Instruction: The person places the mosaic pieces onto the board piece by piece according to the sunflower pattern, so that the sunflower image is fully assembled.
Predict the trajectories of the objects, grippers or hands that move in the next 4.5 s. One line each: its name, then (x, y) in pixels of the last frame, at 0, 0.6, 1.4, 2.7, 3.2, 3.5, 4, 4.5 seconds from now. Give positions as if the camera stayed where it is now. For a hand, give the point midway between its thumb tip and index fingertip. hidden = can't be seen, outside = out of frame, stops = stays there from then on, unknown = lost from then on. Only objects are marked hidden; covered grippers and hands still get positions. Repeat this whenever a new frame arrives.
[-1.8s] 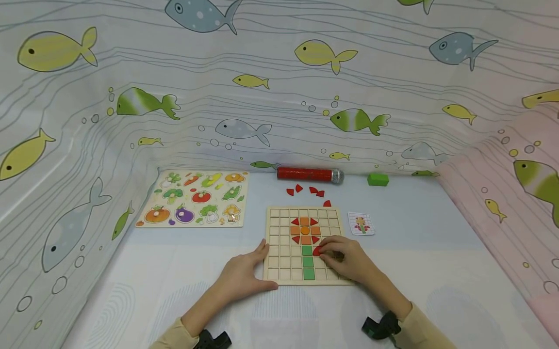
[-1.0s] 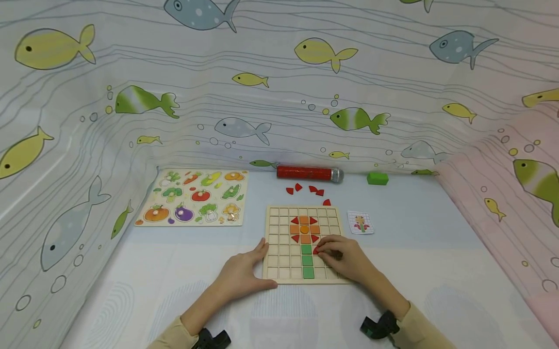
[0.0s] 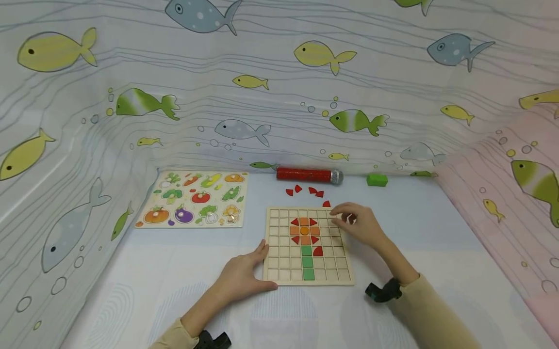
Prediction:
red quarter-circle mosaic piece: (320, 194) (320, 194) (320, 194) (334, 215) (329, 249) stops
right hand: (327, 219) (320, 192) (317, 195) (330, 216) (324, 251) stops

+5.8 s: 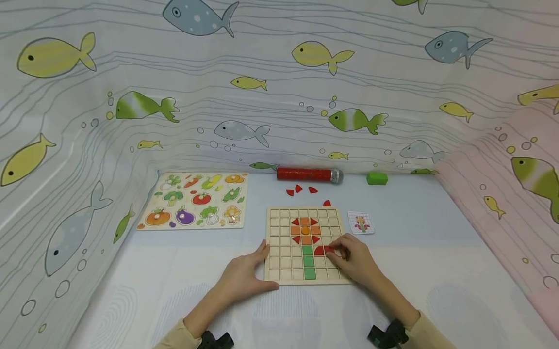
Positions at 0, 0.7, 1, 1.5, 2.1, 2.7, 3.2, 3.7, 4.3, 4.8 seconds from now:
right hand: (323, 253) (322, 251) (322, 251) (315, 253) (320, 248) (315, 252) (319, 250) (325, 193) (311, 191) (307, 189)

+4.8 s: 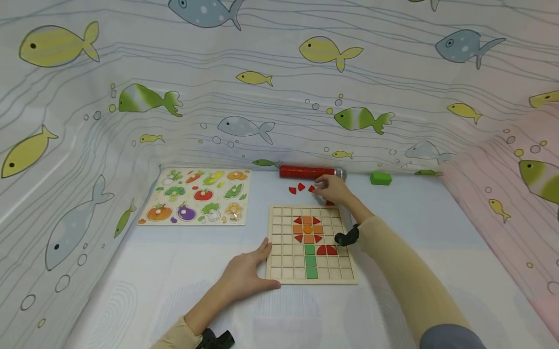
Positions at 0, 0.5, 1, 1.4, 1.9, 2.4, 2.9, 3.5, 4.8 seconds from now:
red quarter-circle mosaic piece: (312, 189) (310, 190) (309, 190) (310, 186) (310, 200) (310, 195) (319, 191) (333, 220) (323, 261)
right hand: (310, 188) (306, 190) (302, 191) (303, 188) (312, 198) (305, 198) (316, 192) (330, 221) (318, 265)

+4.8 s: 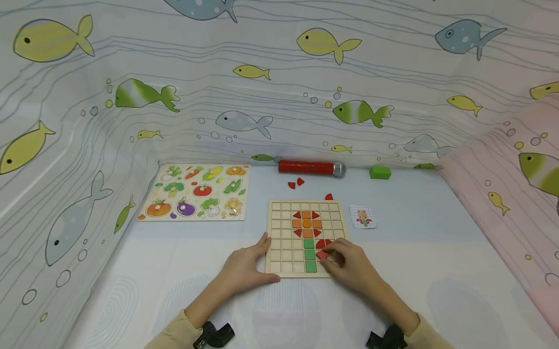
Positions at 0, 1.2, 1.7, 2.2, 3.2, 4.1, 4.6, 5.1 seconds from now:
right hand: (317, 259) (317, 258) (316, 261) (316, 262) (316, 260) (319, 256) (319, 257) (324, 246)

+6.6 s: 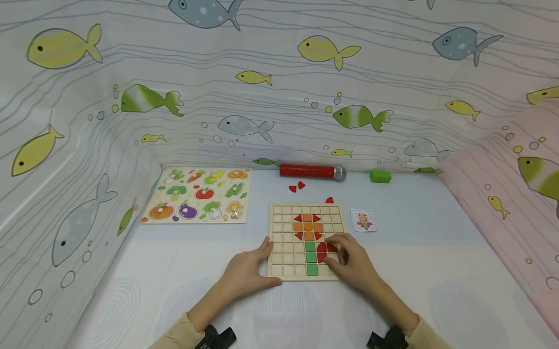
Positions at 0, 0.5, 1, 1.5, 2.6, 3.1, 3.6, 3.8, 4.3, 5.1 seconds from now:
right hand: (321, 253) (331, 246) (333, 256) stops

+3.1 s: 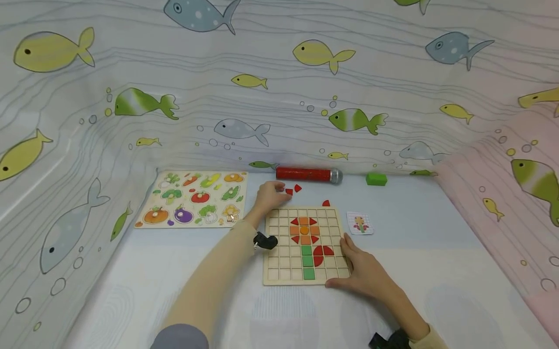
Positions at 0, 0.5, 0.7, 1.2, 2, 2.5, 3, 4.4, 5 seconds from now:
red quarter-circle mosaic piece: (289, 191) (289, 191) (291, 192) (292, 193) (291, 196) (292, 196) (291, 194) (293, 250) (295, 249)
left hand: (283, 190) (286, 191) (285, 193) (285, 191) (285, 194) (286, 197) (288, 195) (290, 252) (292, 251)

